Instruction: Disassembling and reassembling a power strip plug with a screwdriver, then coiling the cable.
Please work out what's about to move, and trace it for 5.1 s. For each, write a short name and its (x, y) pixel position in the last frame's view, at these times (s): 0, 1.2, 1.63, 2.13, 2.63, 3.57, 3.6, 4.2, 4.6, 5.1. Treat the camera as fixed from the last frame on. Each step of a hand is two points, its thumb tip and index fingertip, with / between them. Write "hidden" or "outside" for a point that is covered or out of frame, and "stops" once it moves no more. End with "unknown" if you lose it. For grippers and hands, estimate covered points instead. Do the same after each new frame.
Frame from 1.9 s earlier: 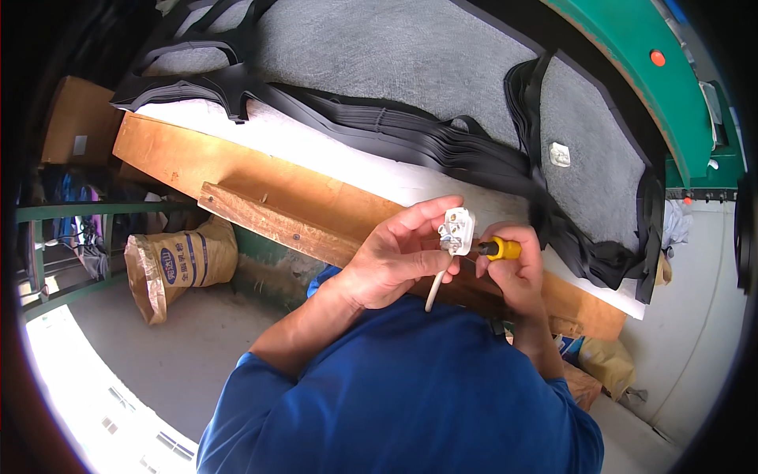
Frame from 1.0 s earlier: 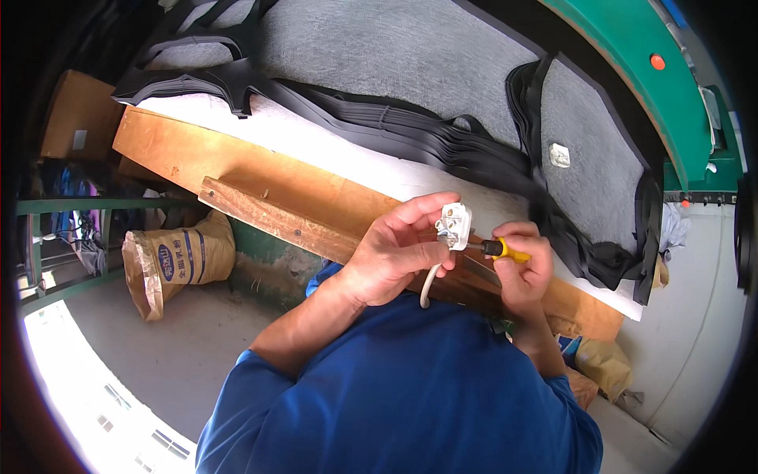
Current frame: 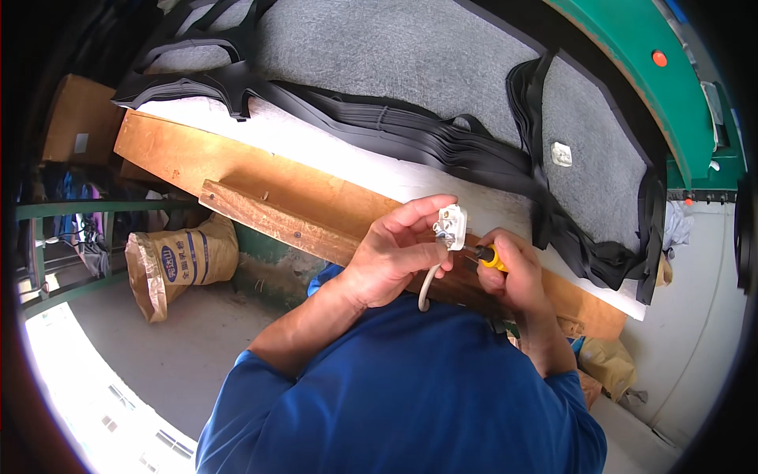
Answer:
white plug body with cable: (451, 228) (448, 209) (446, 216) (451, 214) (453, 212) (461, 209) (460, 209) (459, 213) (454, 216) (459, 211)
yellow-handled screwdriver: (488, 256) (486, 219) (482, 227) (480, 222) (484, 223) (492, 224) stops
left hand: (443, 254)/(453, 198) (443, 225)/(444, 174) (438, 229)/(445, 181) (446, 230)/(456, 186) (451, 231)/(458, 184) (437, 228)/(446, 177) (438, 228)/(447, 178) (443, 229)/(451, 187) (437, 227)/(443, 189) (436, 224)/(449, 184)
right hand: (500, 237)/(479, 250) (462, 226)/(467, 216) (457, 238)/(465, 228) (461, 235)/(467, 221) (460, 234)/(466, 223) (474, 224)/(475, 222) (473, 224)/(475, 222) (468, 233)/(474, 230) (459, 240)/(468, 236) (466, 230)/(473, 228)

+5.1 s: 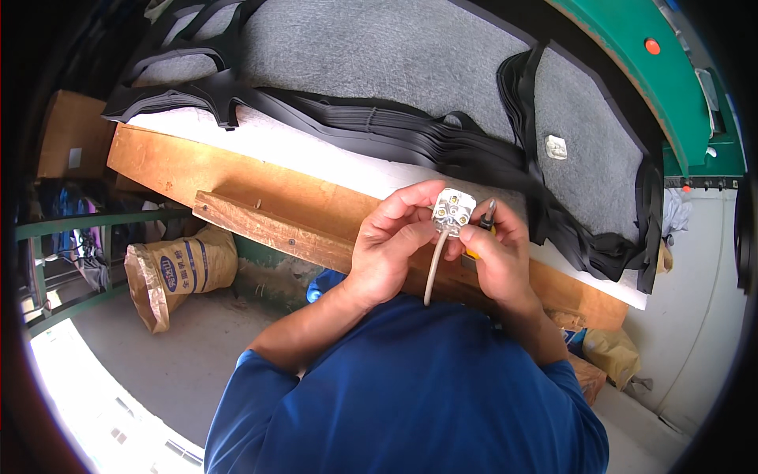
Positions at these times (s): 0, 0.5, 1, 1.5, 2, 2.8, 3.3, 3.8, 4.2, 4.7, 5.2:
white plug body with cable: (454, 210) (454, 204) (441, 201) (446, 200) (450, 203) (448, 202) (459, 208) (449, 206) (445, 205) (450, 199) (456, 200)
white plug cover: (555, 147) (555, 147) (555, 147) (552, 144) (526, 183) (484, 199) (485, 185) (463, 172) (459, 172) (419, 175) (437, 196)
yellow-handled screwdriver: (484, 225) (484, 220) (588, 164) (568, 153) (545, 200) (508, 211) (507, 195) (488, 207) (474, 218) stops
left hand: (431, 224)/(442, 183) (436, 215)/(444, 177) (438, 223)/(433, 172) (442, 225)/(443, 175) (443, 226)/(446, 177) (443, 226)/(442, 175) (458, 190)/(467, 176) (438, 176)/(452, 170) (435, 173)/(444, 171) (407, 195)/(404, 175) (434, 226)/(428, 205)
right hand: (461, 228)/(469, 226) (464, 223)/(467, 220) (569, 161)/(575, 153) (552, 163)/(558, 142) (525, 209)/(535, 172) (485, 225)/(495, 185) (488, 208)/(494, 164) (475, 211)/(476, 201) (466, 218)/(456, 206) stops

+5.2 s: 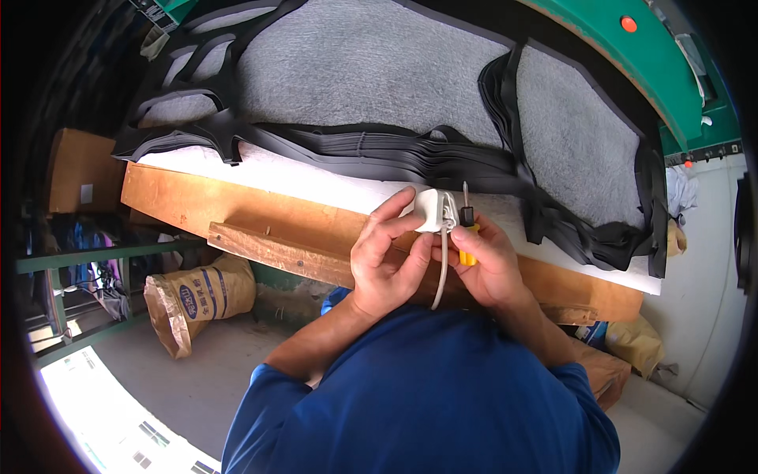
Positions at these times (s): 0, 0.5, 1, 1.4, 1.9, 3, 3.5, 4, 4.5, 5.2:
white plug body with cable: (448, 211) (443, 213) (432, 214) (436, 213) (441, 214) (439, 211) (437, 208) (434, 206) (436, 209) (440, 210)
yellow-handled screwdriver: (467, 225) (463, 234) (456, 239) (458, 239) (466, 228) (474, 226) (474, 227) (468, 225) (472, 221) (477, 220)
left hand: (428, 238)/(420, 219) (421, 225)/(415, 194) (414, 222)/(414, 190) (424, 232)/(418, 189) (425, 230)/(423, 192) (418, 224)/(419, 191) (402, 206)/(412, 183) (412, 213)/(413, 186) (418, 218)/(419, 189) (425, 224)/(426, 189)
right hand: (459, 229)/(451, 216) (441, 244)/(447, 224) (436, 247)/(444, 222) (440, 248)/(449, 220) (442, 242)/(450, 224) (446, 234)/(454, 226) (447, 226)/(457, 198) (442, 220)/(440, 188) (442, 223)/(442, 197) (442, 228)/(445, 199)

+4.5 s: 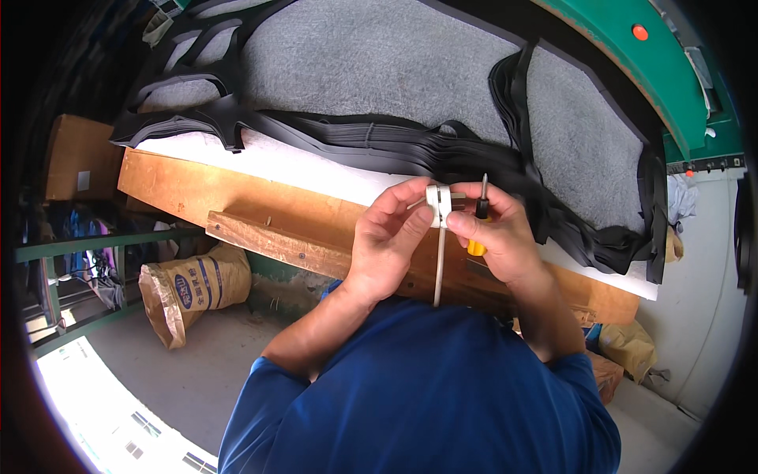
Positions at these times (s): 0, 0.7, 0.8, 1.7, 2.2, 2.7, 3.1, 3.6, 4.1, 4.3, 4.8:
white plug cover: (434, 205) (438, 205) (438, 204) (418, 200) (417, 201) (421, 203) (428, 207) (438, 208) (438, 206) (435, 204) (422, 204)
left hand: (426, 212)/(428, 183) (434, 218)/(436, 183) (435, 220)/(437, 181) (399, 195)/(418, 168) (397, 195)/(418, 170) (400, 200)/(418, 169) (414, 210)/(426, 176) (429, 218)/(437, 183) (433, 221)/(437, 184) (440, 229)/(437, 184) (434, 222)/(426, 179)
right hand: (451, 219)/(451, 192) (451, 224)/(454, 194) (450, 227)/(456, 194) (468, 234)/(465, 192) (468, 227)/(463, 190) (472, 224)/(463, 186) (464, 225)/(459, 189) (454, 227)/(457, 192) (449, 227)/(454, 195) (448, 223)/(456, 194) (475, 238)/(470, 179)

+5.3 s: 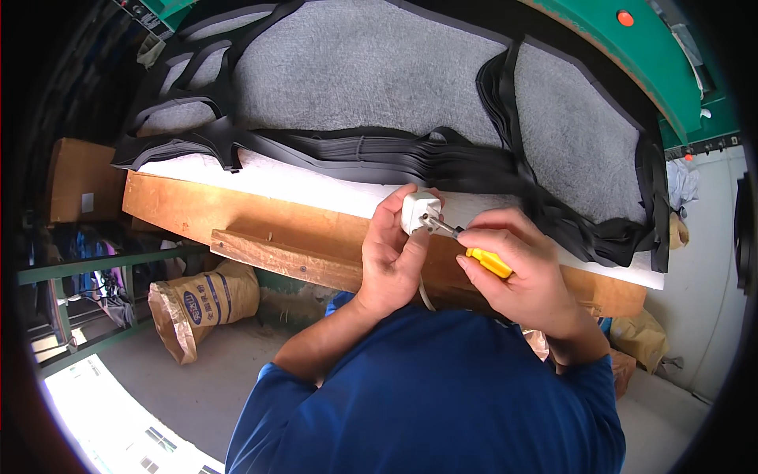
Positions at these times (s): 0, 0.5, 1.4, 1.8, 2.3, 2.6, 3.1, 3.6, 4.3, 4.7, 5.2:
white plug cover: (410, 213) (408, 214) (406, 215) (408, 204) (409, 203) (408, 204) (412, 200) (412, 204) (413, 204) (426, 203) (420, 203)
yellow-handled screwdriver: (477, 252) (476, 251) (456, 233) (460, 221) (468, 213) (467, 216) (472, 207) (473, 215) (467, 222) (469, 220) (457, 216)
right hand: (470, 259)/(469, 240) (466, 257)/(463, 236) (452, 242)/(456, 208) (456, 227)/(459, 195) (461, 220)/(469, 179) (465, 215)/(472, 190) (461, 213)/(463, 188) (465, 226)/(484, 201) (461, 237)/(475, 220) (462, 230)/(471, 212) (464, 212)/(466, 212)

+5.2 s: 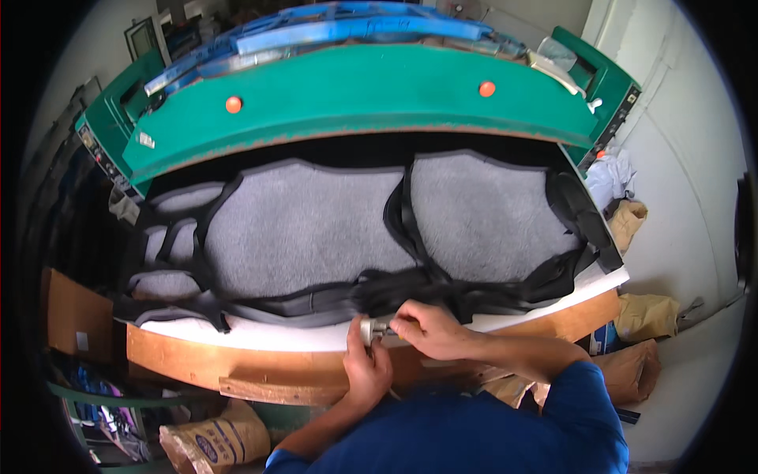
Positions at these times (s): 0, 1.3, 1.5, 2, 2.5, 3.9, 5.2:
white plug body with cable: (372, 331) (397, 358) (404, 352) (540, 356) (666, 349) (641, 288) (620, 255)
white plug cover: (365, 331) (385, 360) (393, 354) (531, 354) (671, 348) hidden hidden
yellow-handled screwdriver: (396, 331) (521, 51) (514, 56) (514, 56) (514, 56) hidden hidden
left hand: (377, 340)/(360, 317) (403, 367)/(395, 351) (413, 364)/(401, 341) (531, 398)/(532, 349) (531, 408)/(530, 405) (635, 294)/(634, 291) (618, 253)/(616, 263)
right hand: (396, 327)/(401, 325) (512, 52)/(517, 38) (502, 171)/(491, 150) (501, 407)/(499, 397) (660, 387)/(658, 371) (625, 298)/(624, 297) (619, 260)/(620, 256)

